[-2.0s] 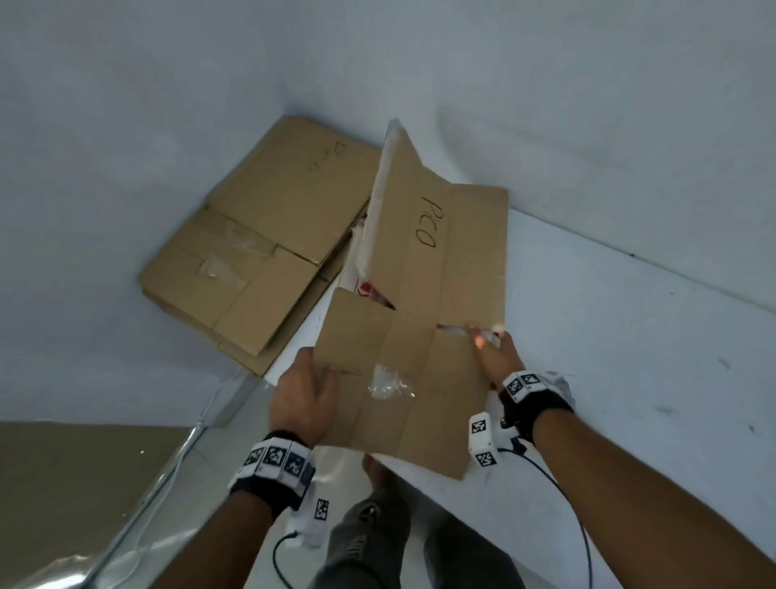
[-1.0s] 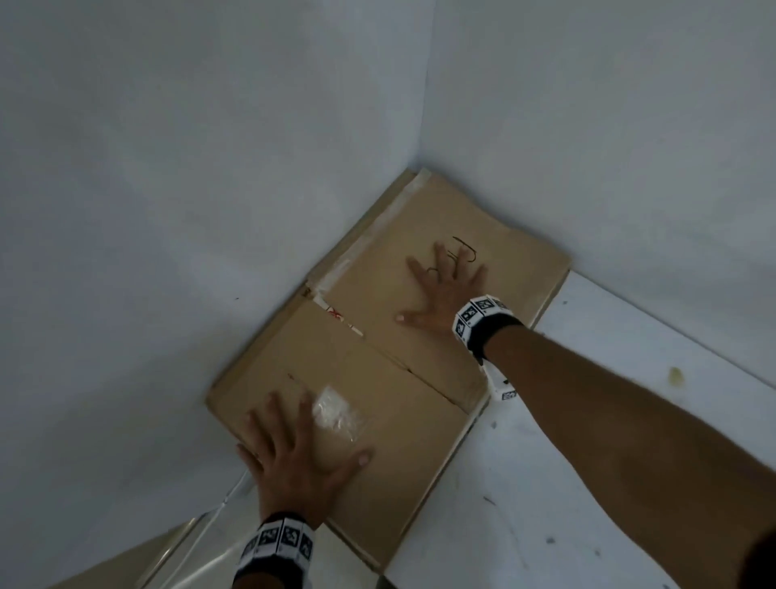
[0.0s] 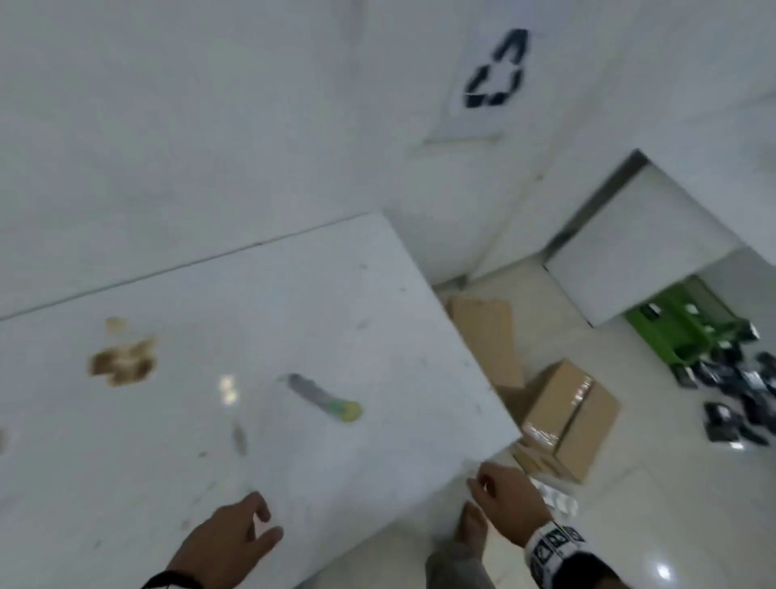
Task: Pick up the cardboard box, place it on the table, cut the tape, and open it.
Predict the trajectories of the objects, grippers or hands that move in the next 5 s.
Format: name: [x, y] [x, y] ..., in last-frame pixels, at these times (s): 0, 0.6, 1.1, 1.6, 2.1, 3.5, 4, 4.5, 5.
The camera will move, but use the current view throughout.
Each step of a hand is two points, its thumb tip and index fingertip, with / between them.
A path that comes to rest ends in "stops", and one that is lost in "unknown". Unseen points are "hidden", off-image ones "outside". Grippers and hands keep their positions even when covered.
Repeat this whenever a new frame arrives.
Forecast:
cardboard box with printed Pico and yellow inside: [567, 420] [567, 420] [584, 400] [647, 240] [228, 350] [278, 434] [281, 432] [275, 437] [274, 443]
green and yellow utility knife: [325, 400] [325, 400] [325, 400] [325, 400] [325, 400] [215, 483] [252, 458] [364, 359] [381, 346]
left hand: [291, 523]/[271, 520] [579, 443]/[568, 435] [574, 435]/[551, 386] [641, 291]/[577, 242] [192, 483]/[181, 501] [238, 512]/[143, 502] [236, 509]/[137, 504] [270, 476]/[216, 457] [388, 421]/[321, 402]
right hand: [469, 483]/[488, 499] [604, 473]/[612, 481] [610, 442]/[619, 443] [771, 253]/[775, 213] [391, 419]/[388, 375] [214, 484]/[191, 487] [260, 437]/[254, 445] [371, 351]/[365, 353] [392, 340]/[374, 340]

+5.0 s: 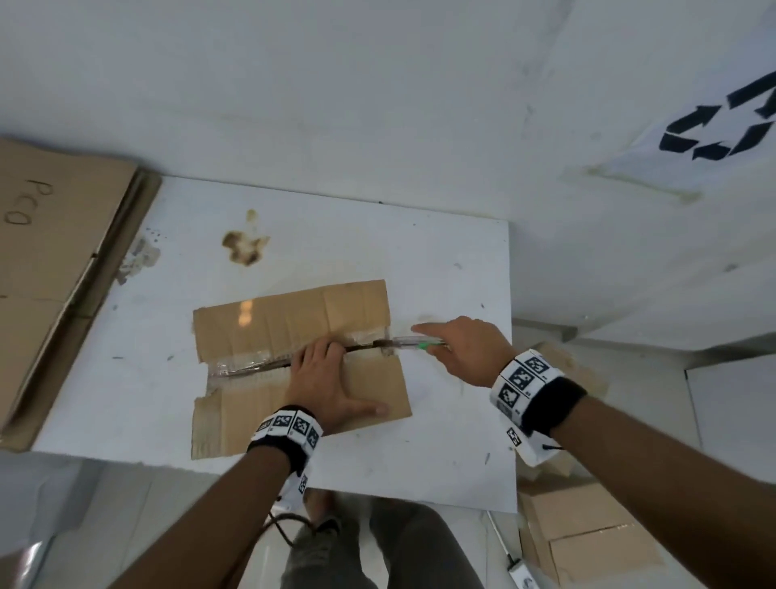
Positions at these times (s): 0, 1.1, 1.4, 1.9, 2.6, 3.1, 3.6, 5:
cardboard box with printed Pico and yellow inside: [299, 367] [304, 365] [303, 365] [302, 363] [302, 359] [300, 363] [296, 396] [211, 405]
green and yellow utility knife: [421, 344] [423, 357] [428, 359] [440, 344] [441, 352] [313, 281] [357, 368] [357, 357]
left hand: [387, 409]/[349, 359] [347, 347]/[334, 317] [344, 346]/[333, 315] [343, 341]/[331, 311] [337, 350]/[332, 314] [283, 429]/[239, 451] [285, 403]/[221, 337] [299, 397]/[275, 371]
right hand: [432, 344]/[418, 335] [431, 359]/[426, 351] [436, 364]/[432, 357] [445, 349]/[442, 342] [442, 356]/[447, 363] [322, 284]/[332, 285] [356, 376]/[355, 366] [367, 354]/[375, 373]

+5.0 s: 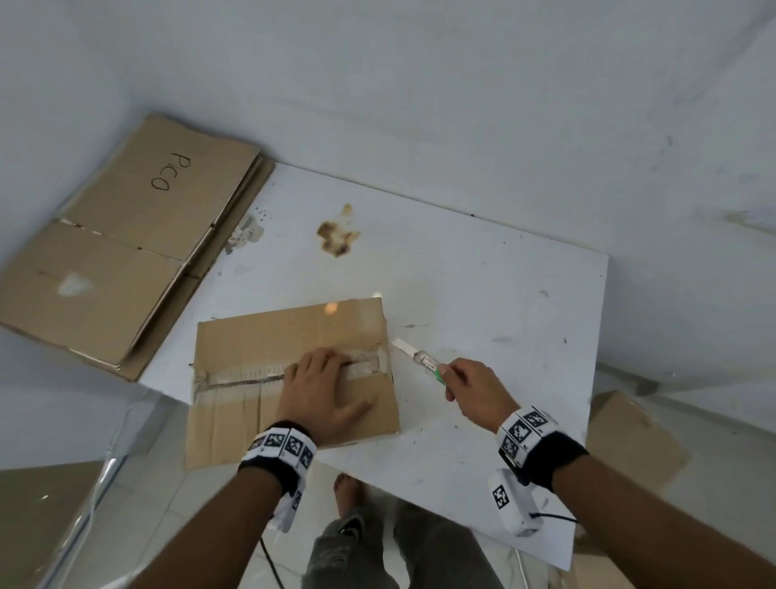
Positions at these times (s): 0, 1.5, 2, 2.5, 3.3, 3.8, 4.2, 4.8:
cardboard box with printed Pico and yellow inside: [292, 381] [297, 362] [303, 356] [299, 390] [340, 276] [295, 250] [206, 259] [227, 239]
green and yellow utility knife: [432, 367] [418, 361] [443, 331] [445, 357] stops
left hand: [371, 393]/[351, 362] [382, 394]/[354, 355] [387, 382]/[355, 354] [285, 513]/[288, 452] [311, 298]/[305, 289] [285, 288]/[264, 296] [252, 366]/[202, 299] [245, 297]/[214, 252]
right hand: [442, 366]/[446, 386] [412, 369]/[422, 361] [447, 339]/[450, 332] [441, 395]/[446, 369] [339, 344]/[379, 316] [364, 284]/[370, 260] [211, 300]/[220, 247] [252, 305]/[300, 286]

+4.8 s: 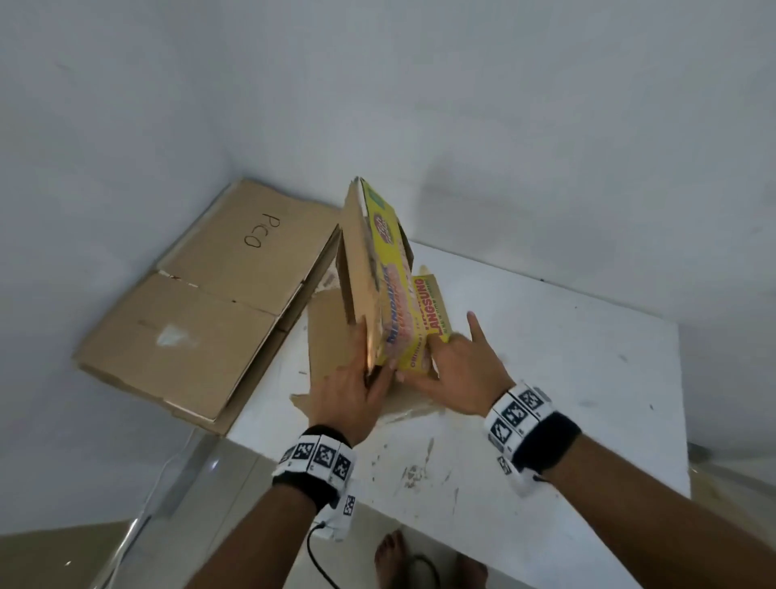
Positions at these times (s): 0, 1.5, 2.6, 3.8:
cardboard box with printed Pico and yellow inside: [373, 304] [386, 357] [414, 359] [222, 307]
left hand: [395, 360]/[360, 315] [368, 326]/[385, 274] [340, 427]/[338, 419] [193, 365]/[143, 333]
right hand: [401, 368]/[427, 348] [384, 456]/[392, 392] [451, 364]/[477, 362] [210, 264]/[229, 229]

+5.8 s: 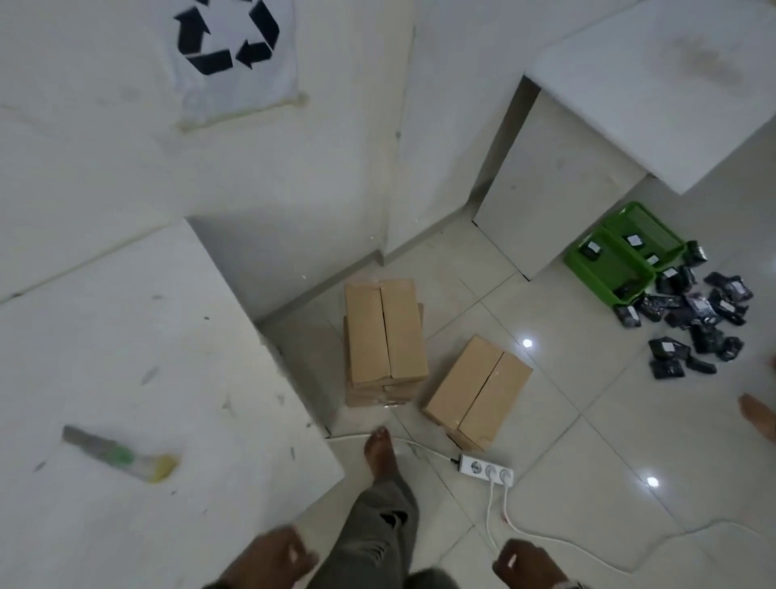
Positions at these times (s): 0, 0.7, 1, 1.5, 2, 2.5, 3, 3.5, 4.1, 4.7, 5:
plain taped cardboard box: [387, 335] [388, 327] [403, 307] [265, 225] outside outside outside outside outside outside outside
green and yellow utility knife: [119, 454] [119, 454] [119, 454] [119, 454] [119, 454] [31, 437] outside outside outside [9, 427] [27, 432]
right hand: [495, 572]/[497, 579] [413, 379]/[422, 361] [421, 326]/[436, 309] [301, 221]/[289, 155] [97, 506]/[124, 457] [19, 467]/[18, 445] outside outside outside outside/[3, 424] outside/[30, 432]

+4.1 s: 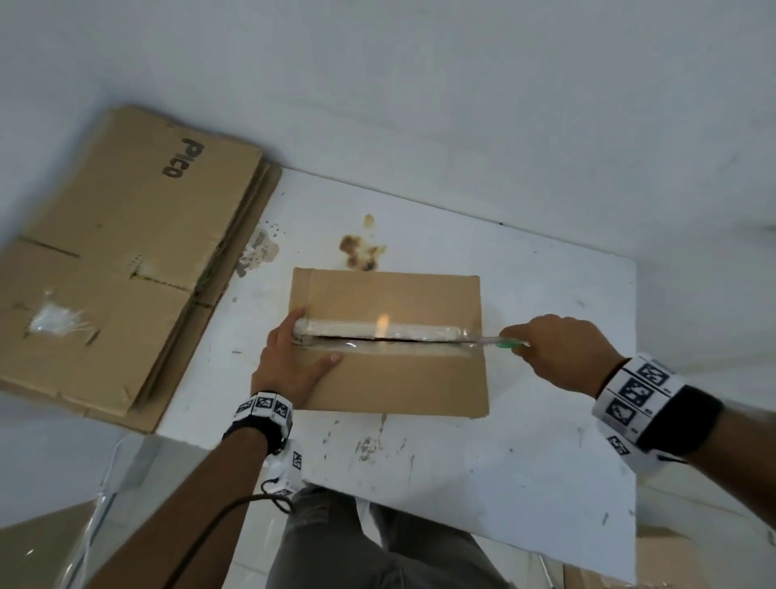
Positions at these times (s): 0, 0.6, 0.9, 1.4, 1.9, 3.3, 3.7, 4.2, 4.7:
plain taped cardboard box: [388, 342] [391, 342] [397, 341] [395, 340] [395, 337] [389, 334] [384, 341] [349, 381] [342, 385]
green and yellow utility knife: [503, 342] [526, 341] [531, 353] [533, 350] [540, 365] [552, 361] [407, 269] [440, 376] [469, 278]
left hand: [338, 355]/[302, 310] [471, 387]/[440, 345] [475, 393]/[435, 349] [472, 397]/[433, 350] [444, 351]/[432, 335] [428, 342]/[435, 317] [335, 394]/[286, 387] [369, 369]/[334, 290] [358, 361]/[337, 296]
right hand: [517, 339]/[508, 342] [549, 345]/[536, 342] [533, 349]/[540, 360] [546, 354]/[537, 356] [554, 372]/[548, 379] [558, 362]/[566, 377] [415, 277]/[424, 279] [446, 388]/[441, 380] [479, 284]/[484, 278]

